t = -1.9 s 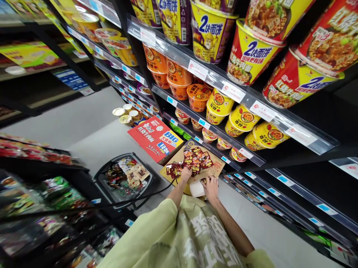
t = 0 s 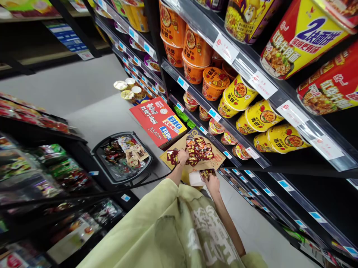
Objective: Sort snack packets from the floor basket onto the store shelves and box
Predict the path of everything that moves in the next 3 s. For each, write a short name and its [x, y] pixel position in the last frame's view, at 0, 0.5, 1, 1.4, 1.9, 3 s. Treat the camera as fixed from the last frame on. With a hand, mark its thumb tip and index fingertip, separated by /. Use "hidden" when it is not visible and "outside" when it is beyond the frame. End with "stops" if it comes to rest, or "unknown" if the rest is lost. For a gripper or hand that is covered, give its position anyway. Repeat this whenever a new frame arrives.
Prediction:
small white display box: [200, 178] [201, 177] [201, 177] [200, 180] [200, 180] [207, 175]
second bunch of maroon snack packets: [178, 157] [179, 158] [181, 159] [183, 161] [198, 168] [201, 173]
right hand: [207, 178]/[208, 177] [209, 179]/[210, 179] [210, 179]/[210, 178] [204, 166]/[209, 157] [200, 168]/[202, 163] [196, 183]/[198, 173]

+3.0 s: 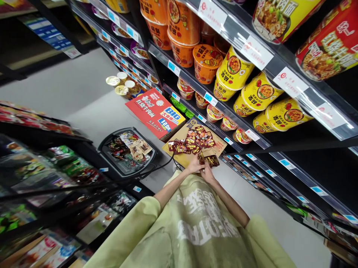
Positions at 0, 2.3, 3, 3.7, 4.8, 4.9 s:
small white display box: [209, 161] hidden [197, 160] [200, 163] [211, 162] [211, 162]
third bunch of maroon snack packets: [206, 139] [204, 137] [199, 135] [212, 133] [201, 163] [202, 162]
right hand: [199, 169]/[200, 160] [207, 143]/[212, 136] [201, 139]/[204, 132] [212, 136]/[217, 129] [215, 157]/[211, 155] [219, 156]/[212, 154]

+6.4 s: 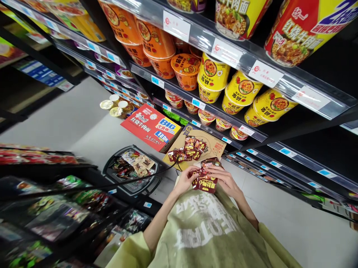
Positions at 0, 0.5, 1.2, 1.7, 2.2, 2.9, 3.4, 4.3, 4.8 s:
third bunch of maroon snack packets: [205, 181] [206, 181] [209, 184] [203, 180] [204, 182] [199, 187] [197, 186] [194, 189] [213, 184]
left hand: [199, 173]/[199, 170] [200, 177]/[199, 175] [193, 175]/[192, 173] [196, 173]/[194, 175] [199, 176]/[197, 168] [194, 181]/[193, 179] [192, 180]/[189, 176] [194, 192]/[192, 181] [204, 183]/[212, 178]
right hand: [216, 178]/[206, 176] [215, 178]/[215, 171] [226, 183]/[223, 176] [213, 182]/[213, 173] unknown

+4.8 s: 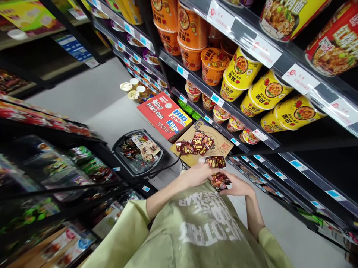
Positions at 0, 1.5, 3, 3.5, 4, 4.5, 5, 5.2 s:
third bunch of maroon snack packets: [219, 181] [215, 168] [215, 164] [210, 164] [209, 164] [209, 164] hidden hidden
fourth bunch of maroon snack packets: hidden hidden [187, 147] [187, 147] [185, 147] [185, 148] [206, 158] [210, 152]
left hand: [210, 177]/[218, 174] [208, 178]/[215, 165] [214, 161]/[210, 157] [198, 156]/[198, 153] [187, 148]/[185, 147] [187, 150]/[188, 151] [205, 156]/[204, 152] [209, 155]/[205, 145]
right hand: [218, 191]/[214, 173] [212, 169]/[216, 164] [218, 160]/[221, 159] [219, 160]/[224, 159] [224, 160]/[229, 159] [229, 160]/[234, 158] [202, 162]/[203, 158] [205, 159]/[208, 153]

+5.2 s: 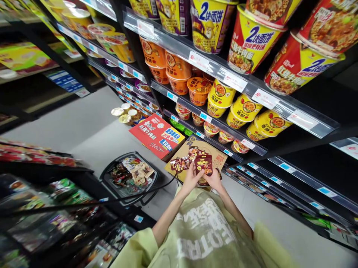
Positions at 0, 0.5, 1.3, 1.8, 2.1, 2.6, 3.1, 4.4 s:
fourth bunch of maroon snack packets: [204, 165] [203, 186] [201, 179] [203, 180] [202, 183] [206, 186] [208, 183] [202, 178]
left hand: [203, 169]/[199, 159] [205, 181]/[202, 174] [195, 179]/[192, 173] [198, 175]/[198, 172] [201, 175]/[199, 171] [207, 184]/[205, 173] [200, 190]/[207, 179] [198, 185]/[201, 185]
right hand: [200, 173]/[202, 167] [206, 177]/[205, 170] [218, 170]/[215, 174] [218, 169]/[215, 173] [212, 172]/[209, 176] [207, 178]/[207, 175] [214, 181]/[216, 176] [201, 178]/[202, 171]

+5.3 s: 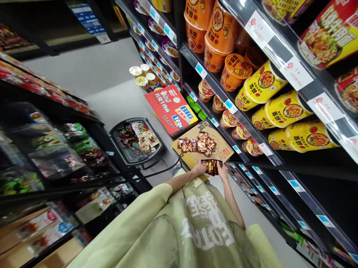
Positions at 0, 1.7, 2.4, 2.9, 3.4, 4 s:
fifth bunch of maroon snack packets: [186, 146] [184, 149] [204, 168] stops
left hand: [204, 170]/[207, 170] [181, 146]/[180, 151] [207, 176]/[210, 160] [203, 165]/[208, 159] [206, 164]/[207, 154] [200, 170]/[204, 164]
right hand: [217, 162]/[222, 164] [227, 161]/[231, 157] [210, 159]/[203, 161] [217, 162]/[213, 159] [212, 170]/[214, 162] [208, 169]/[210, 166]

